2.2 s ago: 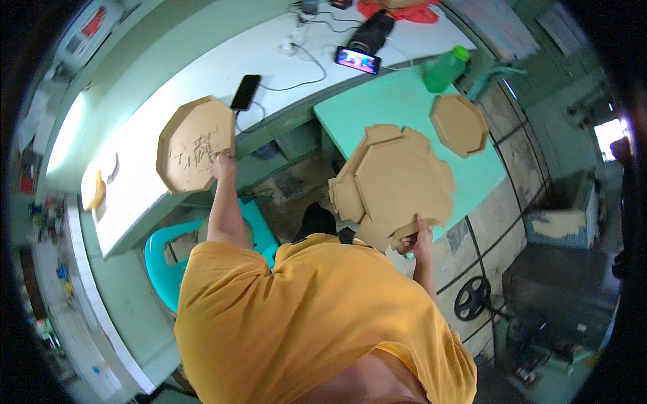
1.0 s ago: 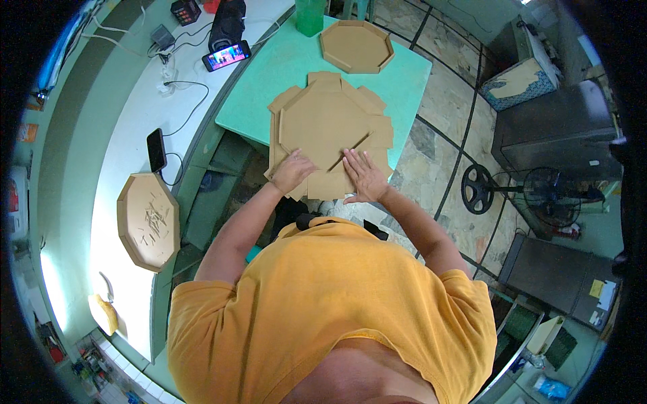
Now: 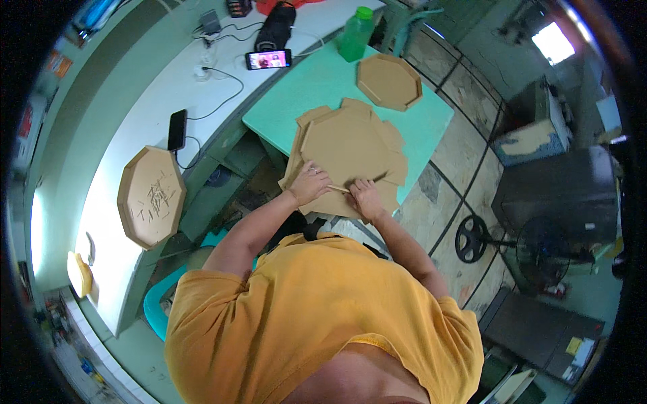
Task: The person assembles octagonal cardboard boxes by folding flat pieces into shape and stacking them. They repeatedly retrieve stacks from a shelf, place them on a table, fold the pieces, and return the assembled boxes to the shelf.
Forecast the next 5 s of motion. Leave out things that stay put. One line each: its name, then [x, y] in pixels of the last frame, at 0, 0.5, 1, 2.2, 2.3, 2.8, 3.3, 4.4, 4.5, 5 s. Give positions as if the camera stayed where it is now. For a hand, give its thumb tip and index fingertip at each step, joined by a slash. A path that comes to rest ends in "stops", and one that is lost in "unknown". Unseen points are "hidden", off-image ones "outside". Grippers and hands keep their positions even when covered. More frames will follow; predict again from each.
octagonal cardboard box piece with fold-up flaps: [349, 148] [363, 109] [374, 137] [353, 157] [352, 157] [351, 155] [351, 155] [351, 140] [352, 132] [346, 117]
left hand: [328, 190]/[327, 183] [333, 151]/[333, 152] [321, 149]/[321, 143] [230, 151]/[229, 150] [288, 164]/[291, 157] [327, 185]/[326, 182] [328, 192]/[331, 183] [333, 183]/[331, 178] [334, 177]/[331, 170] [312, 143]/[313, 141]
right hand: [349, 196]/[352, 191] [349, 172]/[352, 159] [412, 165]/[413, 157] [382, 194]/[383, 194] [377, 201]/[378, 192] [363, 183]/[362, 178] [352, 218]/[363, 183] [356, 192]/[356, 183] [359, 186]/[357, 178] [374, 172]/[403, 146]

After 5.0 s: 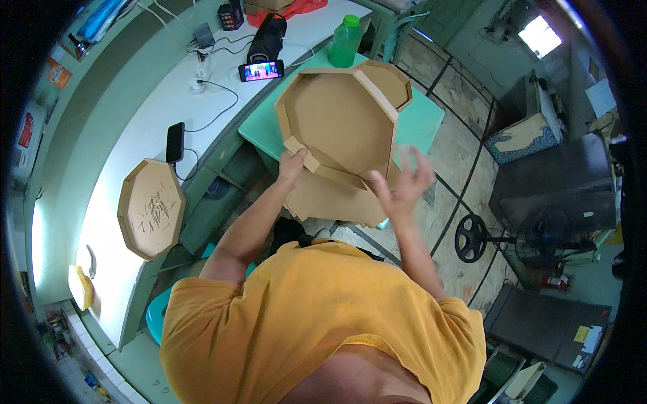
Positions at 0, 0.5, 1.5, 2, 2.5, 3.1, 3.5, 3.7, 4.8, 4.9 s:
octagonal cardboard box piece with fold-up flaps: [339, 123] [361, 138] [349, 159] [341, 162] [343, 160] [344, 160] [346, 155] [344, 155] [345, 136] [349, 139]
left hand: [307, 151]/[307, 149] [317, 146]/[314, 140] [198, 172]/[198, 167] [296, 184]/[295, 176] [324, 194]/[324, 190] [318, 203]/[324, 188] [326, 186]/[323, 179] [325, 194]/[324, 185] [312, 153]/[311, 147] [313, 152]/[312, 146]
right hand: [367, 173]/[393, 147] [385, 182]/[395, 167] [378, 179]/[373, 175] [370, 196]/[368, 186] [358, 193]/[360, 189] [346, 211]/[359, 188] [346, 187]/[351, 183] [345, 200]/[348, 191] [375, 179]/[384, 166] [380, 175]/[385, 168]

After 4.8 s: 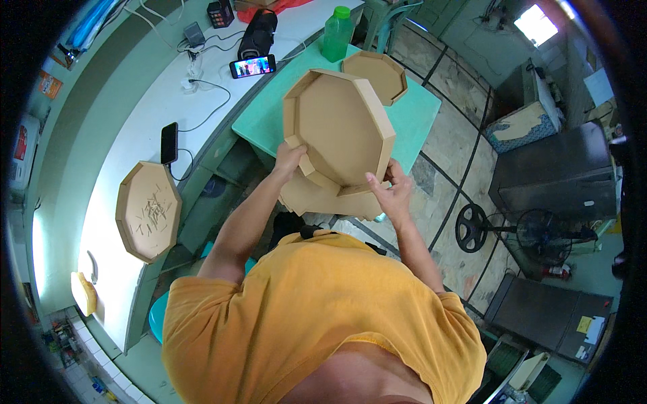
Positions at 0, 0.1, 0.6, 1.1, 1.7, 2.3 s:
octagonal cardboard box piece with fold-up flaps: [339, 129] [343, 132] [331, 146] [384, 74] [379, 73] [379, 73]
flat die-cut cardboard sheet: [323, 200] [323, 200] [323, 200] [323, 200] [334, 162] [340, 160]
left hand: [306, 148]/[305, 141] [307, 146]/[306, 140] [283, 159]/[288, 155] [138, 206]/[123, 203] [271, 161]/[270, 161] [293, 156]/[295, 149]
right hand: [371, 172]/[380, 159] [376, 168]/[380, 160] [376, 164]/[368, 169] [401, 102]/[394, 104] [397, 145]/[395, 148] [383, 175]/[389, 172]

